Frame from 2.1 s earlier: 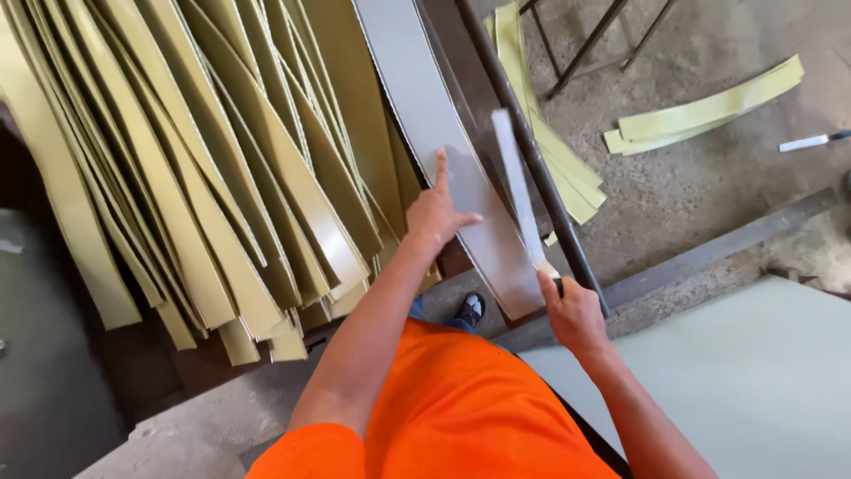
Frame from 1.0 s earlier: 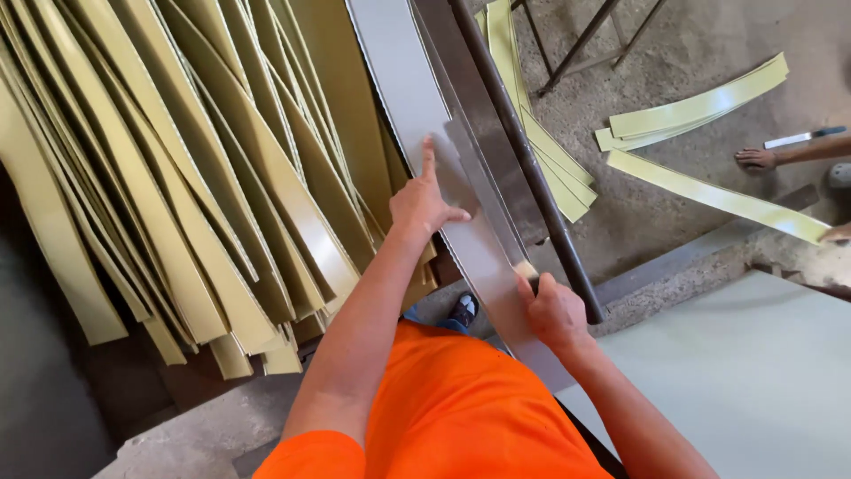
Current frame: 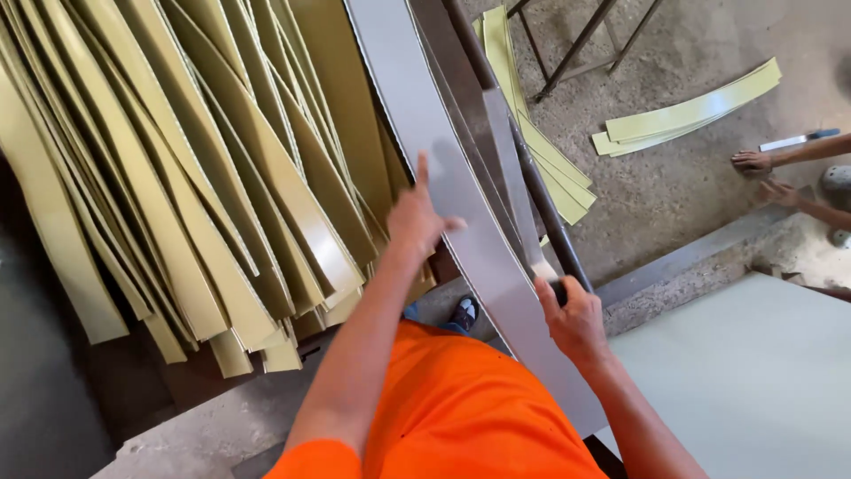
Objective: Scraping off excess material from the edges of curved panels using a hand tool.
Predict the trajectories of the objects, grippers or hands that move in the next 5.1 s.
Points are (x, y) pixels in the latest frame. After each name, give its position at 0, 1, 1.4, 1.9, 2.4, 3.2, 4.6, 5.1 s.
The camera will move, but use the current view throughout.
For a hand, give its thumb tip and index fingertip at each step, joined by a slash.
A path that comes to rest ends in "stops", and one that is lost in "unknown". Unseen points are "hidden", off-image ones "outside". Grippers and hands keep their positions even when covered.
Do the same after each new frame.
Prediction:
curved grey metal panel: (468, 226) (471, 230) (495, 267) (491, 261) (490, 257) (491, 250) (489, 246) (488, 262)
flat metal bar tool with black handle: (521, 213) (528, 182) (525, 219) (494, 203) (516, 178) (546, 116) (493, 113) (576, 263)
left hand: (467, 225)/(415, 148) (453, 200)/(410, 112) (488, 254)/(446, 171) (453, 188)/(415, 103) (455, 192)/(417, 107) (435, 154)/(396, 72) (442, 148)/(401, 67) (439, 153)/(403, 67)
right hand: (542, 282)/(553, 303) (530, 263)/(547, 280) (541, 286)/(556, 304) (514, 261)/(534, 277) (523, 255)/(546, 274) (526, 199)/(539, 218) (500, 178)/(519, 198) (548, 322)/(570, 343)

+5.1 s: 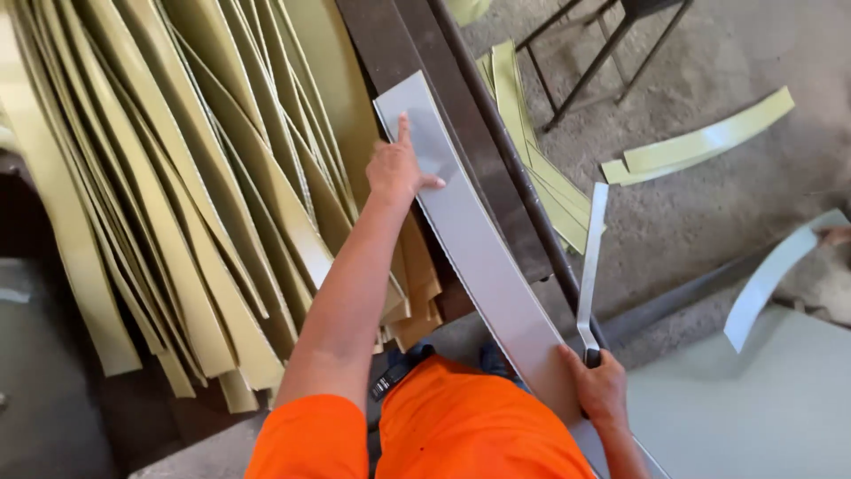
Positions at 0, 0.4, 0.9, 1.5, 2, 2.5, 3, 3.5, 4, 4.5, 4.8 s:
curved grey metal panel: (499, 293) (435, 369) (378, 174) (359, 145) (367, 167) (387, 183) (386, 179) (379, 179) (381, 160) (379, 173) (379, 166)
flat metal bar tool with black handle: (588, 286) (561, 261) (544, 288) (504, 331) (516, 367) (562, 401) (501, 369) (544, 321) (507, 303) (532, 311) (554, 236)
left hand: (444, 185)/(404, 102) (383, 336)/(345, 324) (386, 310)/(366, 326) (440, 263)/(428, 235) (448, 266)/(435, 236) (445, 263)/(437, 233) (442, 265)/(434, 233) (441, 265)/(428, 234) (444, 258)/(432, 227) (426, 232)/(412, 203) (424, 236)/(412, 201)
right hand: (562, 348)/(584, 367) (570, 335)/(590, 346) (559, 358)/(572, 367) (529, 392)/(545, 396) (547, 420)/(567, 439) (571, 437)/(574, 459) (528, 423)/(546, 443) (546, 372)/(546, 404) (524, 356)/(542, 377) (555, 325)/(553, 353) (548, 301)/(545, 332)

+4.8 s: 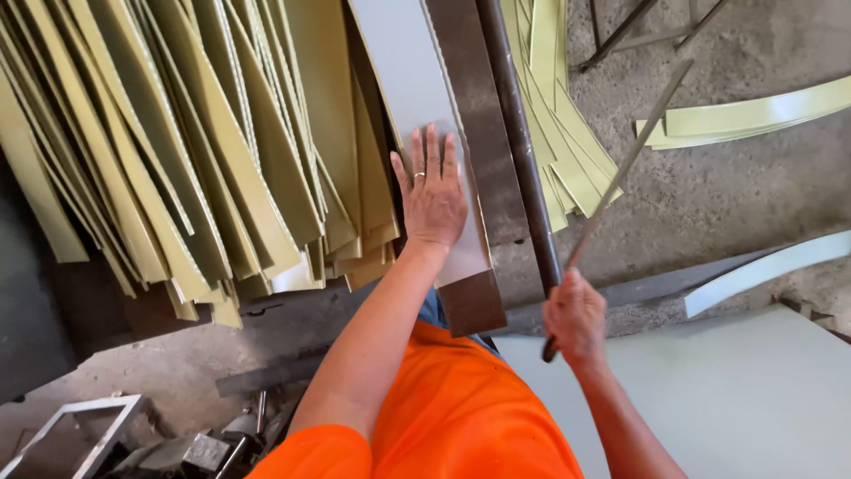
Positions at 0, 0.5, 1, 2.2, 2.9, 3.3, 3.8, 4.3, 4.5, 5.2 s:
curved grey metal panel: (415, 87) (405, 80) (409, 95) (449, 177) (461, 172) (459, 168) (455, 162) (461, 176) (462, 174) (456, 170)
flat metal bar tool with black handle: (601, 206) (517, 215) (544, 237) (566, 373) (575, 382) (571, 411) (515, 368) (570, 376) (576, 375) (573, 305)
left hand: (451, 177)/(445, 135) (456, 173)/(446, 135) (455, 184)/(446, 152) (512, 335)/(496, 241) (508, 341)/(504, 241) (505, 342)/(501, 240) (509, 340)/(501, 239) (499, 327)/(488, 222) (495, 329)/(488, 225) (493, 311)/(490, 213)
right hand: (572, 278)/(561, 309) (521, 260)/(529, 286) (523, 280)/(540, 311) (527, 435)/(546, 455) (554, 444)/(561, 469) (575, 448)/outside (523, 430)/(543, 458) (565, 401)/(565, 427) (578, 392)/(572, 419) (569, 358)/(569, 385)

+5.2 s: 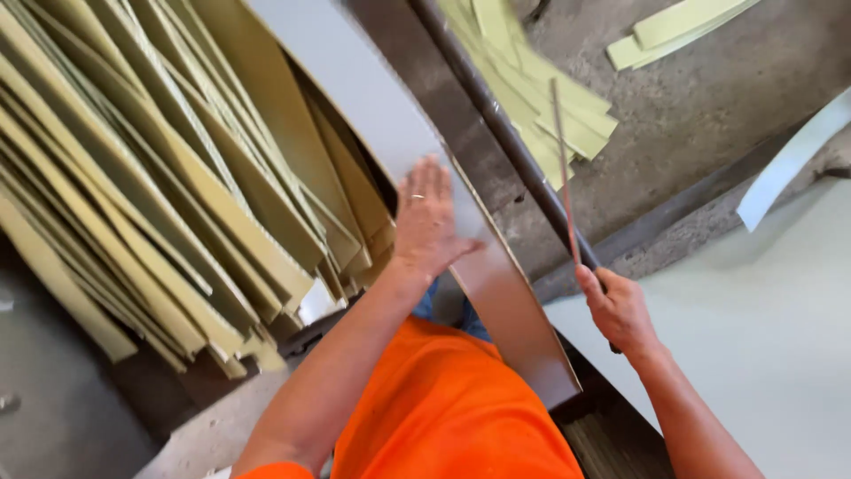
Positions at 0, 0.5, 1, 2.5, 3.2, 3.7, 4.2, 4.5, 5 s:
curved grey metal panel: (399, 133) (409, 132) (419, 138) (487, 245) (490, 252) (482, 257) (481, 252) (481, 264) (504, 298)
flat metal bar tool with black handle: (569, 220) (580, 204) (548, 236) (603, 297) (536, 287) (547, 273) (579, 260) (542, 249) (570, 286)
left hand: (485, 250)/(446, 160) (476, 227)/(419, 126) (482, 231)/(430, 136) (508, 273)/(463, 175) (506, 274)/(461, 174) (485, 249)/(429, 153) (483, 255)/(431, 156) (484, 256)/(429, 159) (470, 228)/(419, 122)
right hand: (580, 271)/(593, 297) (584, 218)/(591, 256) (530, 290)/(563, 311) (600, 347)/(609, 376) (570, 327)/(587, 342) (561, 302)/(586, 323) (588, 285)/(605, 314) (562, 307)/(594, 329) (564, 364)/(592, 375)

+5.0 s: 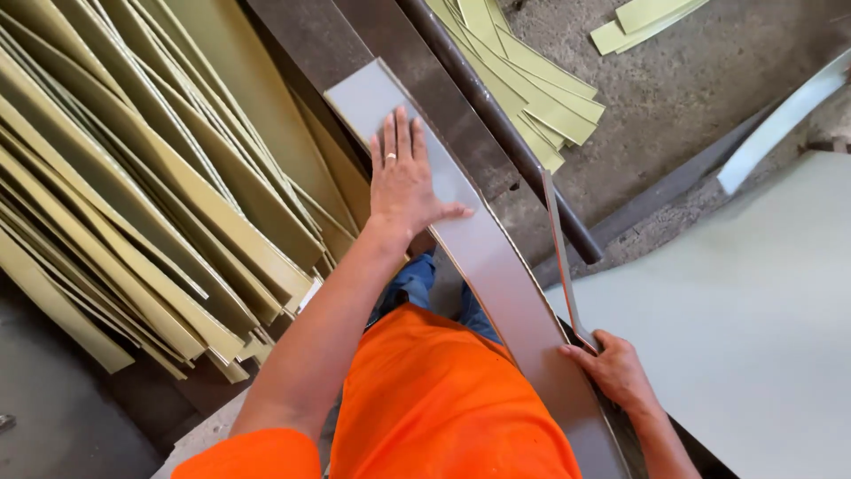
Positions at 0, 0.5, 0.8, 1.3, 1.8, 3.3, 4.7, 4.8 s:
curved grey metal panel: (503, 286) (495, 278) (498, 276) (497, 284) (498, 281) (498, 283) (518, 297) (517, 294)
flat metal bar tool with black handle: (564, 273) (591, 270) (607, 263) (516, 229) (556, 220) (567, 189) (523, 184) (575, 219)
left hand: (467, 217)/(412, 116) (468, 219)/(412, 121) (470, 217)/(415, 118) (468, 218)/(416, 119) (467, 224)/(417, 124) (460, 204)/(400, 100) (462, 197)/(408, 91) (466, 195)/(412, 88)
right hand: (564, 349)/(591, 358) (596, 294)/(593, 323) (615, 286)/(618, 326) (540, 278)/(561, 303) (565, 232)/(570, 267) (574, 191)/(573, 231) (546, 245)/(575, 266) (566, 299)/(598, 310)

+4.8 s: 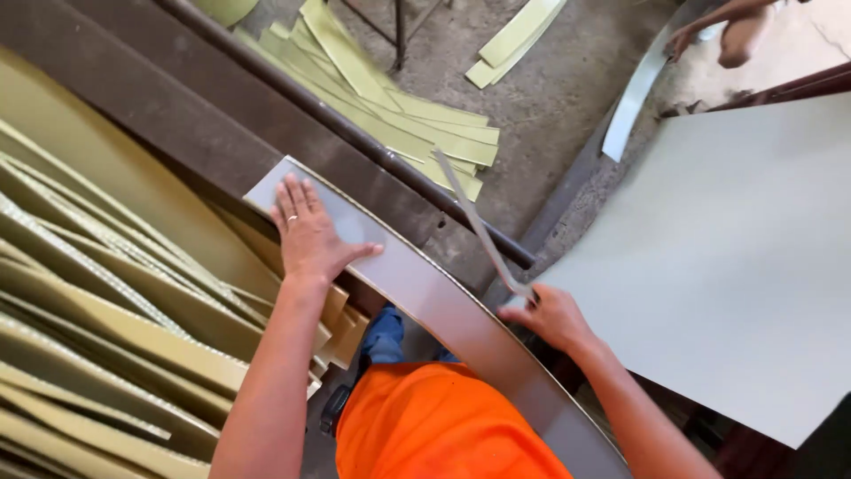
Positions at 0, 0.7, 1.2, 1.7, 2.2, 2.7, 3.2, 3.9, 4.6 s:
curved grey metal panel: (459, 323) (502, 310) (452, 300) (220, 208) (206, 201) (195, 224) (189, 216) (191, 208) (196, 209)
flat metal bar tool with black handle: (485, 239) (506, 238) (366, 201) (405, 251) (405, 297) (387, 248) (391, 229) (398, 264) (436, 284)
left hand: (382, 252)/(301, 177) (442, 319)/(425, 319) (503, 361)/(499, 349) (303, 271)/(308, 263) (315, 276)/(293, 283) (321, 282)/(328, 295) (322, 279)/(328, 292) (320, 266)/(327, 283) (309, 257)/(316, 277)
right hand: (504, 311)/(534, 310) (532, 312)/(552, 304) (445, 274)/(473, 264) (463, 316)/(487, 311) (458, 353)/(472, 344) (465, 318)/(476, 325) (451, 293)/(471, 304) (456, 314)/(482, 319) (460, 311)/(483, 308)

